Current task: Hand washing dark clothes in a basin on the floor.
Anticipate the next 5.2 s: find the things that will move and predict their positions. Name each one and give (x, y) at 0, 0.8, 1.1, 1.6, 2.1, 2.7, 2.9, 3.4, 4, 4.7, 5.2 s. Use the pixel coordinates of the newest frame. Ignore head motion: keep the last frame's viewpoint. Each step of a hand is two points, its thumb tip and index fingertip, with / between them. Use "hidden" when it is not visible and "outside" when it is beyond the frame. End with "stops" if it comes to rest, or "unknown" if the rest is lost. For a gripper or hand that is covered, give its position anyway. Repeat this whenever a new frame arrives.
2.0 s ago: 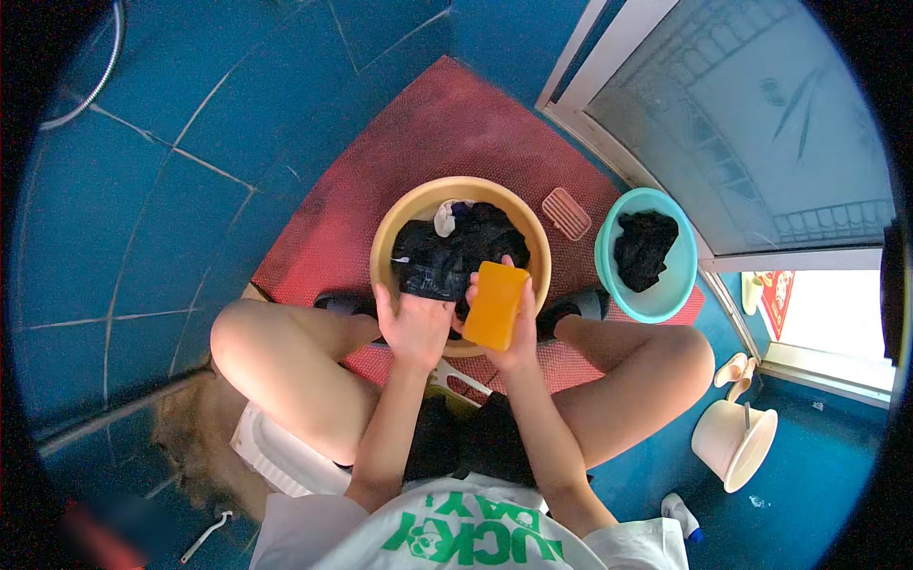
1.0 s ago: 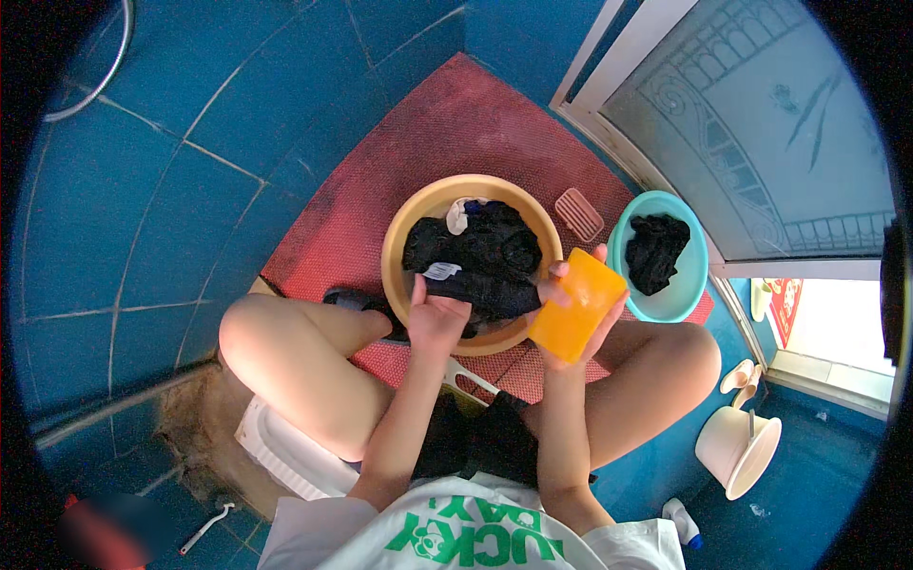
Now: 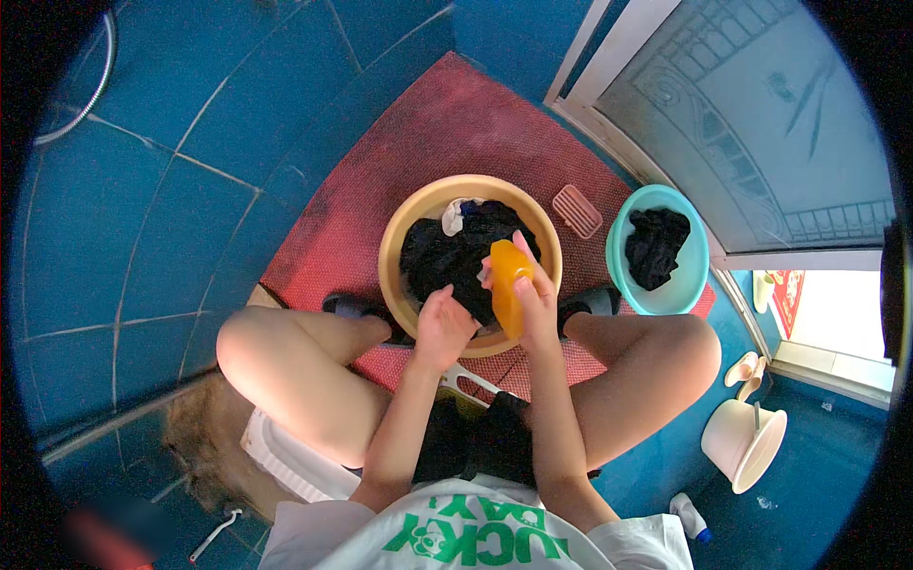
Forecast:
orange soap bar: (509, 285) (487, 273) (484, 276) (470, 281) (475, 295) (476, 288) (502, 258) (523, 297) (543, 289) (575, 327) (599, 332)
black garment with white label: (462, 276) (448, 281) (446, 281) (434, 281) (441, 278) (443, 278) (460, 283) (466, 285) (477, 280) (488, 282) (488, 279)
left hand: (439, 292)/(468, 285) (404, 296)/(460, 297) (417, 293)/(479, 290) (411, 288)/(481, 280) (413, 290)/(484, 283) (409, 292)/(477, 284) (422, 285)/(478, 278) (442, 281)/(453, 271) (460, 295)/(466, 273) (469, 250)/(462, 262) (431, 237)/(446, 230)
right hand: (515, 280)/(512, 239) (470, 285)/(494, 247) (465, 295)/(479, 258) (459, 300)/(472, 264) (467, 308)/(476, 274) (460, 304)/(474, 269) (487, 268)/(507, 239) (555, 274)/(539, 248) (584, 278)/(554, 250) (627, 321)/(600, 275) (649, 333)/(637, 290)

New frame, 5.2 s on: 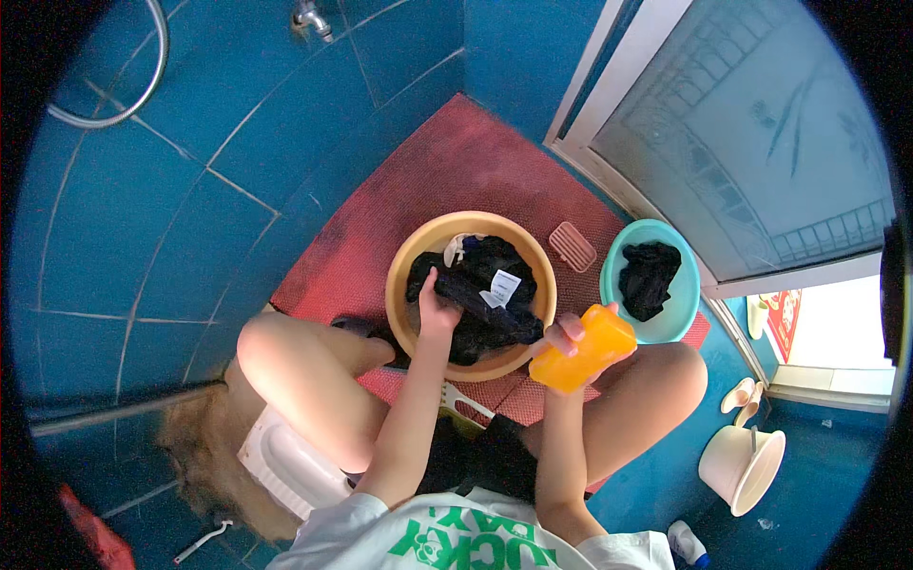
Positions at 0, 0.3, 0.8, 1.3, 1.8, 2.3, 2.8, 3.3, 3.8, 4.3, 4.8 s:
orange soap bar: (583, 349) (602, 332) (551, 312) (543, 313) (537, 315) (462, 324) (491, 292) (465, 313) (480, 297) (465, 301) (441, 334)
black garment with white label: (485, 305) (485, 279) (480, 267) (465, 272) (464, 275) (459, 277) (456, 287) (446, 281) (445, 293) (436, 292) (453, 292)
left hand: (434, 268)/(449, 262) (406, 247)/(427, 230) (433, 250)/(455, 235) (457, 278)/(455, 246) (450, 280)/(452, 253) (410, 279)/(470, 271) (416, 292)/(483, 285) (415, 300)/(486, 290) (411, 305)/(475, 295) (394, 312)/(465, 296) (387, 314)/(448, 304)
right hand: (631, 350)/(617, 310) (648, 332)/(636, 290) (593, 296)/(562, 266) (580, 293)/(551, 266) (571, 303)/(550, 268) (448, 334)/(466, 296) (464, 308)/(489, 273) (452, 326)/(472, 288) (460, 310)/(482, 277) (445, 323)/(460, 292) (437, 337)/(450, 302)

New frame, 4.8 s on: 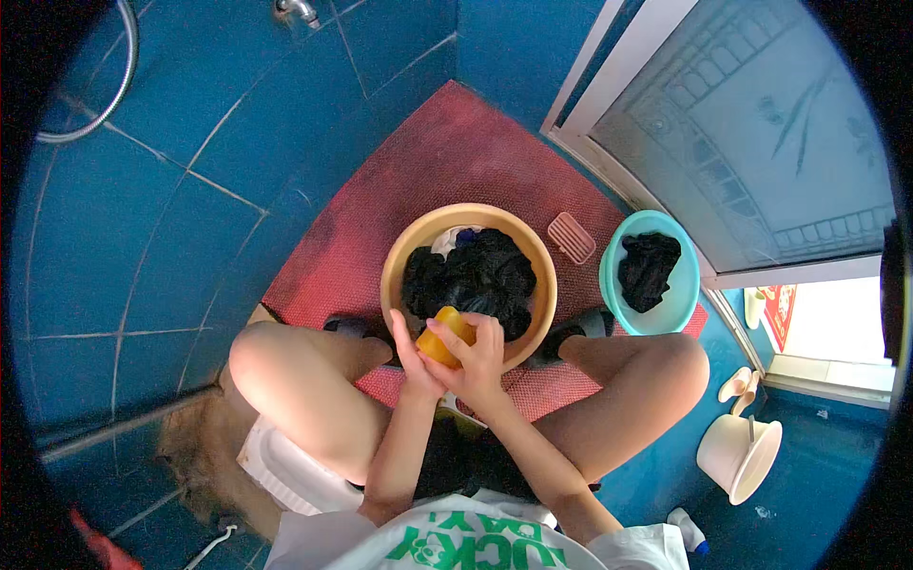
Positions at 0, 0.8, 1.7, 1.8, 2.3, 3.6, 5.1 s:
orange soap bar: (445, 336) (483, 291) (533, 315) (537, 317) (504, 332) (529, 333) (512, 317)
left hand: (388, 315)/(452, 303) (401, 313)/(463, 297) (405, 300)/(439, 273) (411, 301)/(437, 275) (411, 304)/(447, 286) (411, 298)/(441, 274) (463, 323)/(465, 296)
right hand: (440, 339)/(454, 303) (456, 309)/(477, 273) (563, 294)/(543, 268) (572, 297)/(546, 270) (542, 312)/(509, 283) (553, 308)/(527, 281) (514, 303)/(522, 271)

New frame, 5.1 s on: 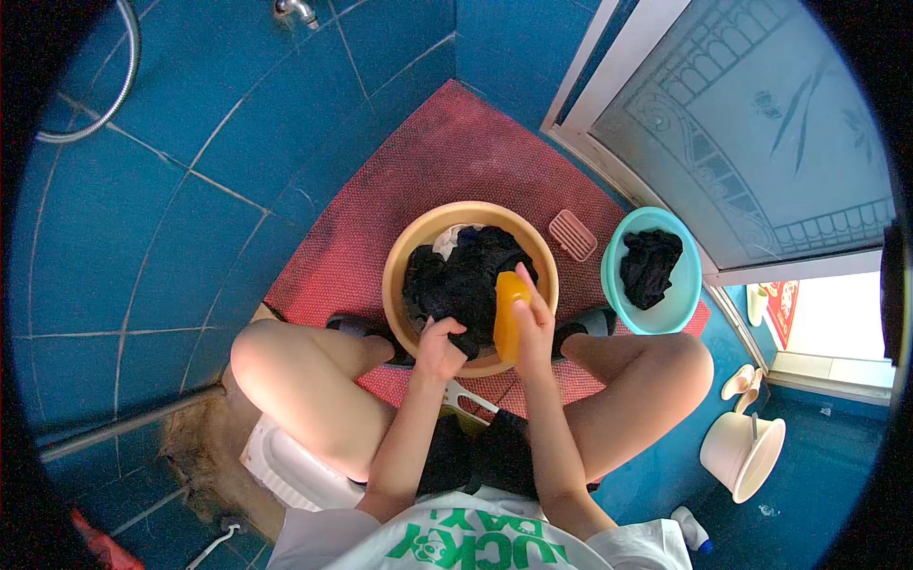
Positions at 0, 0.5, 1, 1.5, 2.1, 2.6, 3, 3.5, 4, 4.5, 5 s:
orange soap bar: (509, 313) (485, 300) (490, 304) (521, 311) (478, 314) (477, 312) (475, 312) (470, 312) (458, 321) (462, 326) (484, 314)
black garment with white label: (462, 298) (453, 298) (456, 298) (464, 302) (445, 298) (442, 300) (442, 301) (436, 306) (453, 290) (447, 291) (447, 308)
left hand: (461, 320)/(462, 294) (418, 305)/(481, 297) (430, 304)/(475, 287) (420, 297)/(471, 284) (401, 302)/(462, 284) (407, 300)/(455, 305) (405, 299)/(460, 296) (400, 303)/(448, 290) (428, 302)/(448, 297) (423, 302)/(440, 298) (416, 300)/(438, 295)
right hand: (511, 300)/(519, 268) (463, 317)/(487, 279) (473, 317)/(496, 281) (510, 307)/(516, 284) (464, 329)/(488, 320) (461, 326)/(489, 320) (462, 326)/(488, 318) (458, 322)/(480, 315) (448, 334)/(476, 329) (446, 335)/(470, 325) (467, 323)/(488, 308)

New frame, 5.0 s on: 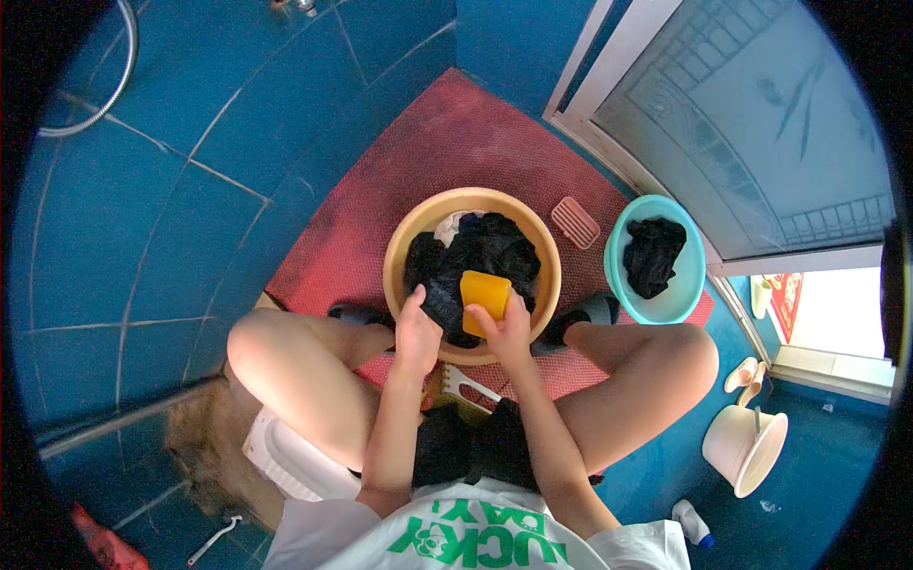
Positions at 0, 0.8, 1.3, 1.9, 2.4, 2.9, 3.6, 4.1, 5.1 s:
orange soap bar: (484, 301) (485, 297) (507, 297) (546, 295) (586, 326) (554, 287) (524, 295) (522, 292) (508, 311)
black garment with white label: (447, 295) (451, 300) (458, 292) (478, 293) (490, 298) (462, 286) (460, 285) (461, 290) (459, 292)
left hand: (415, 287)/(437, 282) (435, 292)/(451, 282) (433, 292)/(443, 279) (447, 284)/(462, 284) (448, 295)/(459, 294) (410, 282)/(428, 262) (423, 286)/(445, 262) (439, 296)/(468, 271) (429, 296)/(461, 291)
right hand: (466, 310)/(488, 295) (470, 305)/(494, 289) (511, 283)/(500, 284) (567, 280)/(536, 293) (611, 312)/(572, 324) (574, 270)/(555, 265) (525, 283)/(524, 275) (512, 293)/(527, 263) (483, 325)/(487, 282)

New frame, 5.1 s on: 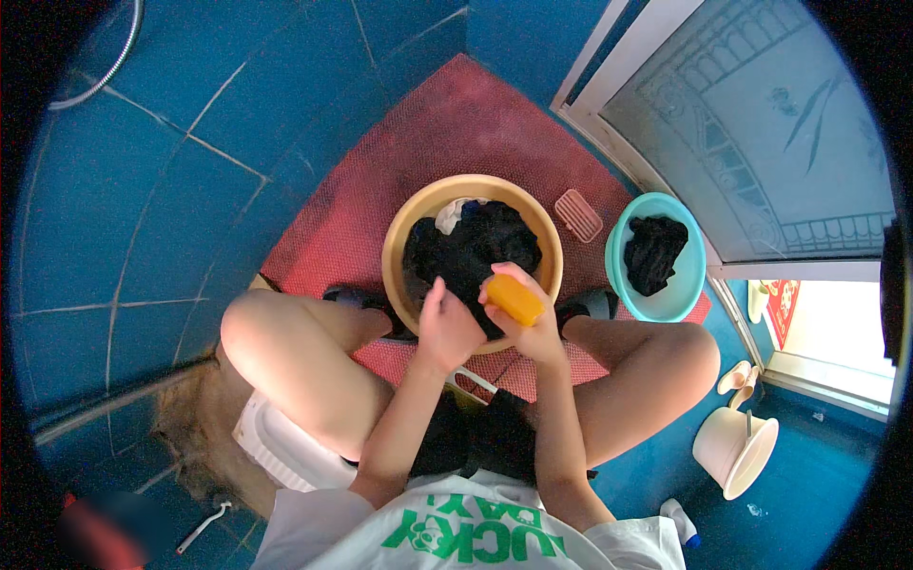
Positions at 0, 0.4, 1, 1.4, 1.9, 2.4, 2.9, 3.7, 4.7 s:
orange soap bar: (514, 299) (512, 295) (522, 297) (525, 284) (523, 293) (523, 284) (512, 269) (500, 289) (500, 277)
left hand: (431, 280)/(464, 277) (410, 278)/(439, 299) (427, 278)/(472, 265) (450, 288)/(493, 285) (446, 278)/(495, 269) (442, 278)/(492, 268) (443, 280)/(494, 277) (425, 279)/(484, 274) (441, 287)/(504, 282)
right hand: (487, 312)/(493, 269) (484, 308)/(495, 263) (491, 308)/(509, 262) (492, 290)/(517, 248) (495, 296)/(518, 255) (489, 292)/(516, 250) (483, 283)/(505, 240) (476, 298)/(488, 251) (479, 285)/(499, 243)

